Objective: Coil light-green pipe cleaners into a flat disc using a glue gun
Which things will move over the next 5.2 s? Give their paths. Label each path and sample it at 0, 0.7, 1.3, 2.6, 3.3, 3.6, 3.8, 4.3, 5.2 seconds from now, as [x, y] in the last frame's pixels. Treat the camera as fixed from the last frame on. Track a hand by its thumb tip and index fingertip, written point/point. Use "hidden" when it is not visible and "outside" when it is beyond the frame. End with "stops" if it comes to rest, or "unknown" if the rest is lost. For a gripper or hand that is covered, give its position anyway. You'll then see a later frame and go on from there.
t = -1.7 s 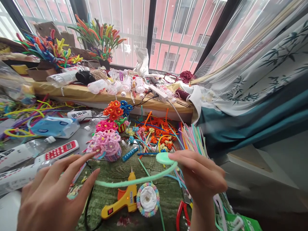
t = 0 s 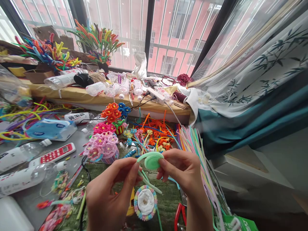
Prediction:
light-green pipe cleaner coil: [154, 161] [153, 160] [150, 158] [147, 156] [150, 163] [148, 165] [148, 164] [149, 162] [150, 162]
left hand: [137, 165]/[138, 165] [139, 167]/[140, 167] [141, 163]/[142, 164] [141, 158]/[140, 159] [144, 167]/[144, 170] [140, 165]/[140, 169] [140, 165]/[140, 169] [141, 163]/[140, 166] [143, 163]/[142, 166]
right hand: [157, 163]/[157, 162] [158, 160]/[158, 161] [154, 161]/[156, 159] [149, 162]/[154, 162] [152, 169]/[155, 166] [150, 172]/[152, 169] [150, 169]/[154, 167] [150, 170]/[154, 167] [152, 166]/[155, 165]

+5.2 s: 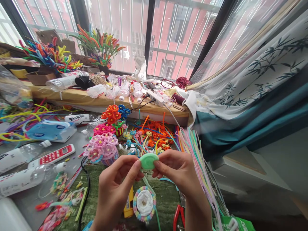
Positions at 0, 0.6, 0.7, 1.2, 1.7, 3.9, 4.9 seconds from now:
light-green pipe cleaner coil: [149, 162] [148, 158] [149, 155] [154, 151] [151, 155] [151, 155] [154, 155]
left hand: [142, 163]/[142, 166] [143, 158]/[143, 160] [145, 155]/[144, 159] [155, 148]/[149, 155] [153, 150]/[145, 158] [150, 152]/[145, 155] [153, 153]/[148, 154]
right hand: [151, 166]/[154, 165] [153, 159]/[154, 161] [160, 154]/[157, 157] [160, 150]/[157, 159] [159, 148]/[157, 157] unknown

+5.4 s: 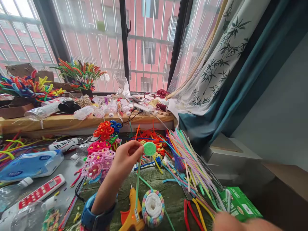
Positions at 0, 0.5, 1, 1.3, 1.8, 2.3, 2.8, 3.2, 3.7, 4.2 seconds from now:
light-green pipe cleaner coil: [150, 149] [148, 147] [145, 144] [145, 142] [147, 140] [146, 149] [148, 152] stops
left hand: [148, 148]/[144, 151] [147, 146]/[143, 151] [143, 144]/[140, 148] [141, 142]/[140, 144] [143, 143]/[142, 144] [145, 148]/[142, 153] [147, 151]/[145, 155] [146, 151]/[145, 156] [147, 152]/[146, 157] [146, 150]/[145, 155]

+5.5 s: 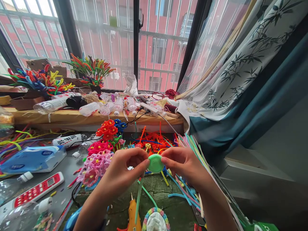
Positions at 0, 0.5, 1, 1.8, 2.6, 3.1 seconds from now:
right hand: [158, 162]/[159, 162] [159, 160]/[159, 162] [157, 170]/[159, 165] [153, 166]/[157, 171] [154, 162]/[154, 167] [155, 164]/[153, 165]

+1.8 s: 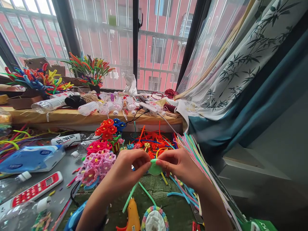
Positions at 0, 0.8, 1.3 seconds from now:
left hand: [151, 164]/[151, 170] [151, 161]/[150, 165] [150, 157]/[151, 162]
right hand: [152, 164]/[156, 170] [153, 161]/[153, 166] [153, 163]/[152, 164]

